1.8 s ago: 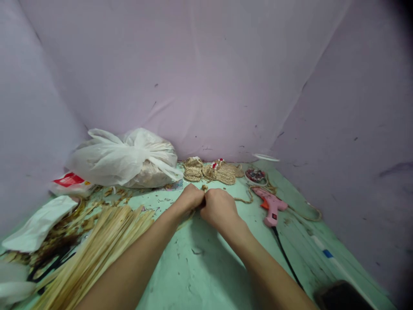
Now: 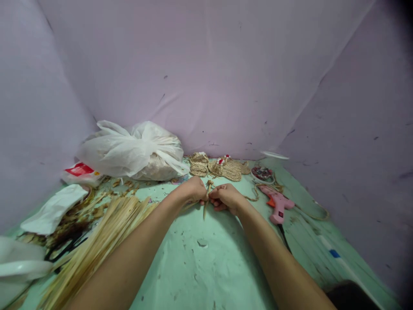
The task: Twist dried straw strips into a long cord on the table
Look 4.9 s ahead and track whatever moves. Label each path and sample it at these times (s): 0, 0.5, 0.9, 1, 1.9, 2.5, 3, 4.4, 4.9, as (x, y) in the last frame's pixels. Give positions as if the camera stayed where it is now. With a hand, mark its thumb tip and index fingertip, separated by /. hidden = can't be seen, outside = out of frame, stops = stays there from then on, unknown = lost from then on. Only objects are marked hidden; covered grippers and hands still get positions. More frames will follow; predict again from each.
left hand: (204, 199)/(204, 201) (209, 197)/(207, 199) (208, 198)/(207, 199) (208, 199)/(206, 199) (210, 198)/(204, 196) (200, 197)/(199, 199) (149, 205)/(152, 205) (197, 196)/(198, 197) (202, 201)/(201, 200)
right hand: (210, 197)/(211, 197) (211, 197)/(213, 198) (212, 199)/(211, 199) (213, 200)/(211, 200) (216, 189)/(215, 192) (208, 198)/(210, 199) stops

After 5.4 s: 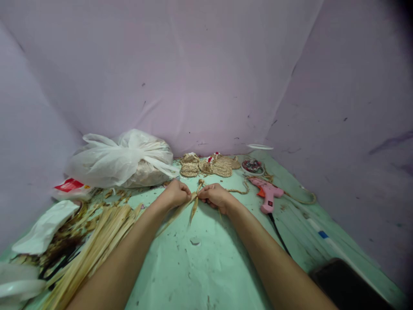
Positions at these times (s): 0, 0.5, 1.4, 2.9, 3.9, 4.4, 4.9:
dried straw strip: (179, 213) (179, 226) (217, 216) (220, 214) (217, 220) (218, 226) (219, 232)
left hand: (191, 199)/(191, 199) (193, 199)/(194, 201) (200, 201)/(196, 193) stops

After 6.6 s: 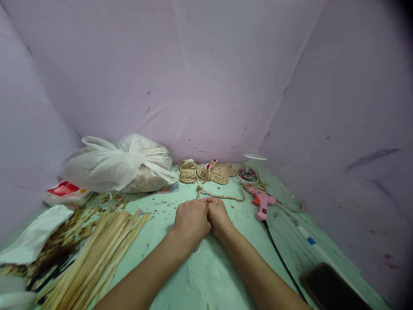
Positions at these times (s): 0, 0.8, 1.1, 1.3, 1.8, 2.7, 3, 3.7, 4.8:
dried straw strip: hidden (221, 241) (210, 241) (202, 242) (182, 242) (200, 247) (199, 248) (193, 243) (192, 246)
left hand: (202, 215)/(204, 216) (196, 206)/(192, 208) (199, 208)/(195, 206) (199, 208)/(197, 206) (198, 206)/(195, 206) (196, 213)/(197, 216) (203, 215)/(202, 216) (198, 211)/(196, 210) (198, 211)/(195, 211)
right hand: (202, 207)/(200, 205) (203, 207)/(199, 210) (205, 208)/(204, 211) (197, 218)/(196, 218) (205, 197)/(203, 202) (202, 208)/(202, 211) (205, 208)/(203, 208) (206, 209)/(202, 209) (199, 210)/(200, 212)

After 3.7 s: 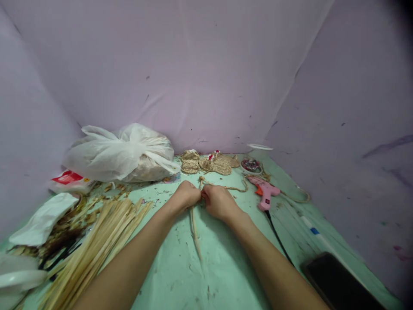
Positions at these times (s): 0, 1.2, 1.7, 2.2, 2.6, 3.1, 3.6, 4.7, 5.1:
dried straw strip: (194, 231) (193, 234) (203, 232) (213, 230) (221, 229) stops
dried straw strip: hidden hidden hidden hidden hidden hidden hidden (172, 235) (194, 246)
left hand: (199, 200)/(197, 200) (199, 201)/(196, 201) (199, 204)/(199, 203) (204, 206)/(205, 207) (200, 199)/(201, 201) (198, 200)/(196, 203) (137, 208)/(135, 207) (197, 200)/(192, 207) (199, 202)/(196, 205)

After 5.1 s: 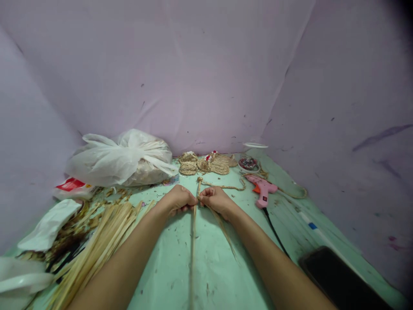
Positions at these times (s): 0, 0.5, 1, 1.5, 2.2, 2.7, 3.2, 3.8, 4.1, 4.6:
dried straw strip: (222, 227) (223, 228) (224, 228) (233, 232) (219, 222) (221, 231) (222, 231) (219, 228) (220, 229) (224, 227)
dried straw strip: (193, 245) (183, 247) (200, 250) (195, 251) (184, 250) (198, 252) (196, 252) (198, 251) (208, 249) (201, 252)

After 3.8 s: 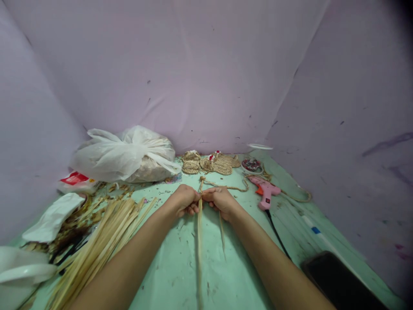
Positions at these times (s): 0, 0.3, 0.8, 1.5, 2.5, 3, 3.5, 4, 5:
dried straw strip: (221, 228) (222, 228) (226, 227) (230, 227) (207, 222) (186, 229) (190, 228) (191, 230) (194, 235)
dried straw strip: (199, 250) (209, 248) (203, 250) (218, 249) (239, 234) (231, 229) (224, 226) (227, 246) (259, 235)
right hand: (202, 198)/(201, 198) (202, 196)/(201, 197) (200, 197)/(202, 198) (201, 202)/(200, 199) (205, 204)/(208, 210) (204, 204)/(203, 203) (201, 199)/(201, 200) (202, 200)/(203, 199) (204, 206)/(204, 208)

